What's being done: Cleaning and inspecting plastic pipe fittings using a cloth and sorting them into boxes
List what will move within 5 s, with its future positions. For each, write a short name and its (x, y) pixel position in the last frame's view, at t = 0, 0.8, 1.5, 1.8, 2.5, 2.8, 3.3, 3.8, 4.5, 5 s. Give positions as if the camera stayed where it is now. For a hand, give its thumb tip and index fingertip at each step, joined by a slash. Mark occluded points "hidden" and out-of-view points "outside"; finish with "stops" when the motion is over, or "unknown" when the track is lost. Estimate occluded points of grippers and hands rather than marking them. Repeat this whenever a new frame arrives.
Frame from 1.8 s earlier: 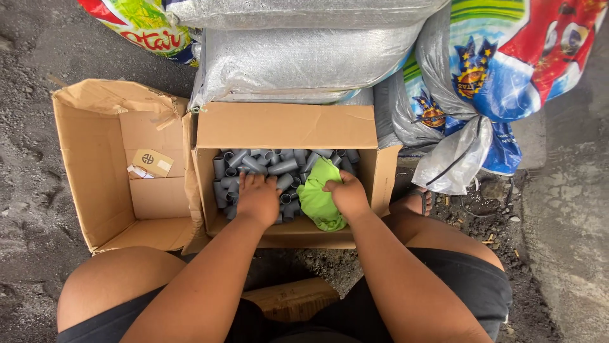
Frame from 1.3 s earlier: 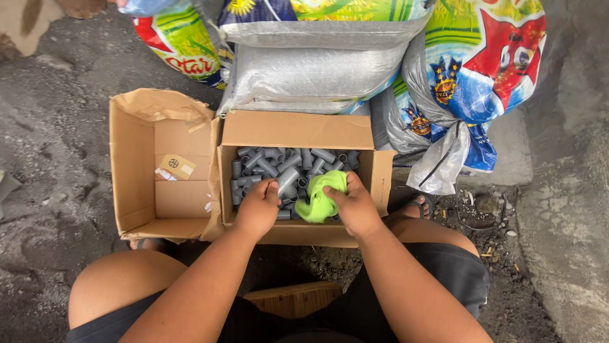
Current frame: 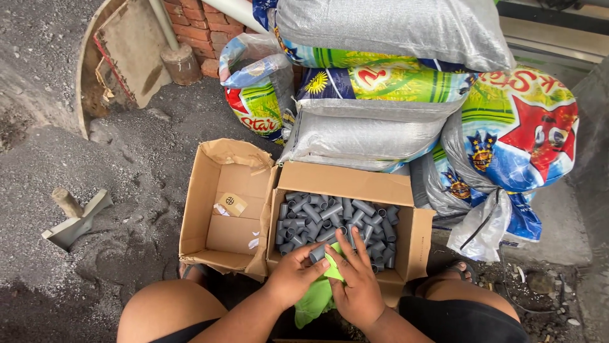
green cloth: (318, 291) (342, 296) (333, 296) (327, 275) (329, 277) (325, 272) (323, 274) (326, 270) (325, 272) (326, 263)
gray plastic T pipe fitting: (320, 252) (320, 255) (320, 265) (315, 263) (320, 254) (317, 247) (313, 249) (317, 251) (318, 254) (314, 255)
left hand: (328, 262)/(329, 243) (323, 262)/(319, 249) (325, 278)/(322, 247) (319, 282)/(319, 242) (317, 270)/(317, 245) (314, 257)/(312, 243) (315, 260)/(313, 246) (316, 267)/(317, 249) (321, 268)/(318, 244) (318, 266)/(320, 241)
right hand: (336, 274)/(327, 246) (335, 266)/(343, 234) (333, 254)/(332, 243) (322, 275)/(318, 251) (324, 271)/(321, 253) (323, 273)/(319, 258) (327, 266)/(323, 252) (325, 272)/(323, 253) (329, 270)/(324, 250) (328, 265)/(316, 252)

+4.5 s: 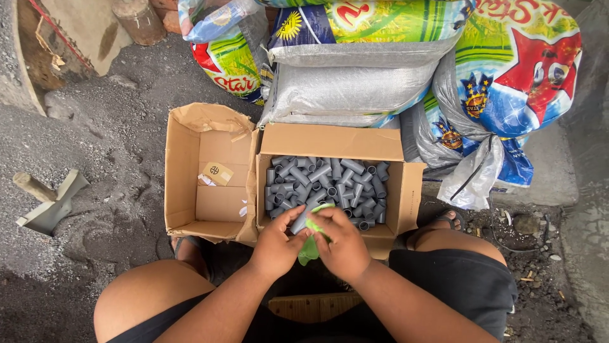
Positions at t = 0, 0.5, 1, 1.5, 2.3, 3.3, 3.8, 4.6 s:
green cloth: (312, 235) (311, 227) (316, 226) (331, 187) (334, 208) (326, 225) (324, 220) (314, 220)
gray plastic T pipe fitting: (304, 218) (298, 221) (299, 217) (293, 201) (295, 206) (310, 216) (315, 221) (308, 233)
left hand: (308, 231)/(304, 207) (304, 230)/(305, 205) (301, 223)/(307, 203) (287, 212)/(293, 194) (310, 220)/(307, 209) (323, 232)/(316, 231) (314, 235)/(319, 219) (312, 241)/(306, 224)
right hand: (316, 232)/(309, 214) (313, 229)/(300, 217) (315, 218)/(320, 200) (360, 153)/(359, 148) (344, 197)/(340, 159) (323, 235)/(320, 212) (336, 218)/(339, 213) (324, 220)/(321, 213)

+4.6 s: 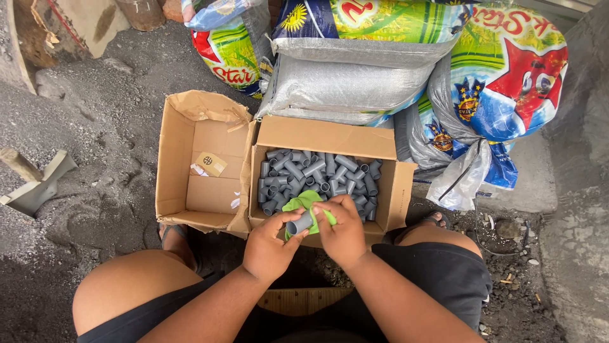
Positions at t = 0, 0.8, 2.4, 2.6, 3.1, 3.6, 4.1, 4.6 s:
green cloth: (308, 210) (306, 207) (300, 202) (300, 203) (309, 217) (308, 223) (312, 227) (315, 227)
gray plastic T pipe fitting: (302, 222) (301, 227) (283, 215) (282, 216) (294, 224) (295, 223) (299, 219) (300, 226)
left hand: (306, 230)/(301, 213) (307, 235)/(306, 213) (291, 221)/(287, 201) (291, 222)/(288, 202) (301, 230)/(301, 211) (300, 234)/(297, 195) (307, 227)/(298, 200) (307, 232)/(302, 218)

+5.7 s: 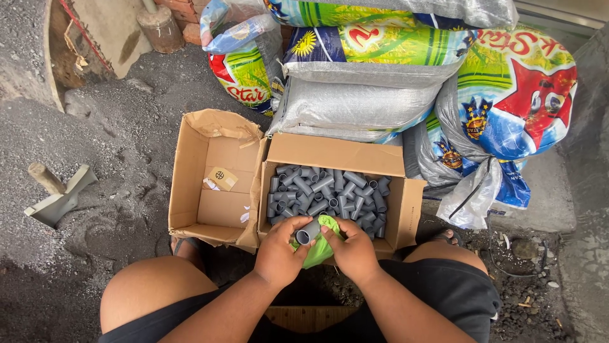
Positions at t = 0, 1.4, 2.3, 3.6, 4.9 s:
gray plastic T pipe fitting: (308, 232) (300, 241) (308, 228) (304, 240) (311, 226)
left hand: (311, 242)/(308, 219) (297, 249)/(303, 230) (307, 240)/(304, 226) (295, 243)/(308, 237) (298, 245)/(304, 222)
right hand: (324, 229)/(324, 221) (316, 240)/(310, 221) (331, 222)/(329, 209) (317, 235)/(311, 226) (312, 251)/(305, 241)

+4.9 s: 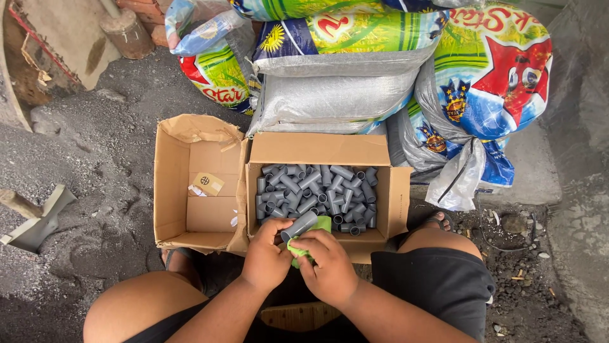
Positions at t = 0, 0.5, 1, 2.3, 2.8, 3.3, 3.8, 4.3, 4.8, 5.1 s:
green cloth: (310, 240) (306, 247) (310, 243) (312, 242) (325, 240) (327, 235) (323, 232) (320, 234) (313, 237) (312, 236)
gray plastic T pipe fitting: (299, 226) (297, 230) (296, 227) (298, 233) (312, 238) (318, 251) (313, 251) (305, 252) (299, 250) (298, 255)
left hand: (287, 247)/(291, 223) (298, 241)/(290, 226) (299, 239)/(290, 225) (300, 242)/(297, 222) (311, 234)/(316, 221) (313, 225)/(322, 240) (308, 233)/(320, 227) (298, 230)/(311, 229) (290, 237)/(298, 224) (295, 247)/(291, 224)
right hand: (300, 252)/(292, 243) (311, 238)/(306, 220) (316, 226)/(317, 211) (314, 236)/(310, 222) (326, 252)/(318, 237) (324, 265)/(316, 252) (327, 243)/(322, 229) (315, 253)/(309, 238) (299, 267)/(293, 262) (306, 251)/(301, 244)

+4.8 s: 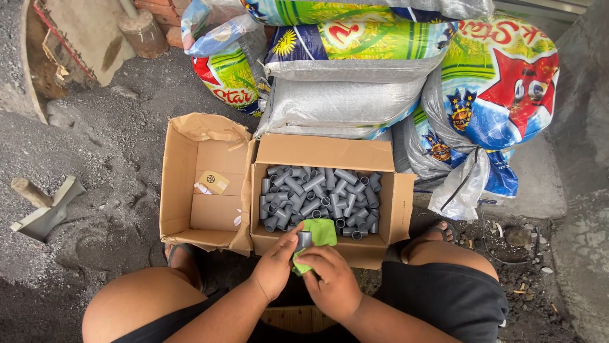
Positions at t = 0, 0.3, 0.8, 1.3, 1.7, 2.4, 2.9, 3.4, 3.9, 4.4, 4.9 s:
gray plastic T pipe fitting: (303, 250) (302, 255) (299, 254) (296, 253) (297, 255) (299, 255) (302, 253) (290, 241) (295, 252) (291, 255) (293, 257)
left hand: (294, 236)/(303, 224) (299, 247)/(296, 224) (292, 241)/(299, 229) (282, 235)/(298, 234) (283, 234)/(301, 238) (294, 236)/(306, 232) (293, 241)/(307, 234) (303, 244)/(299, 227) (291, 235)/(295, 242) (286, 239)/(299, 246) (294, 246)/(303, 251)
right hand: (303, 266)/(297, 261) (310, 251)/(305, 243) (306, 267)/(296, 258) (311, 264)/(298, 255) (301, 262)/(299, 259) (307, 253)/(306, 247) (296, 277)/(293, 272) (298, 269)/(301, 255) (298, 276)/(294, 261) (299, 267)/(294, 251) (306, 253)/(300, 240)

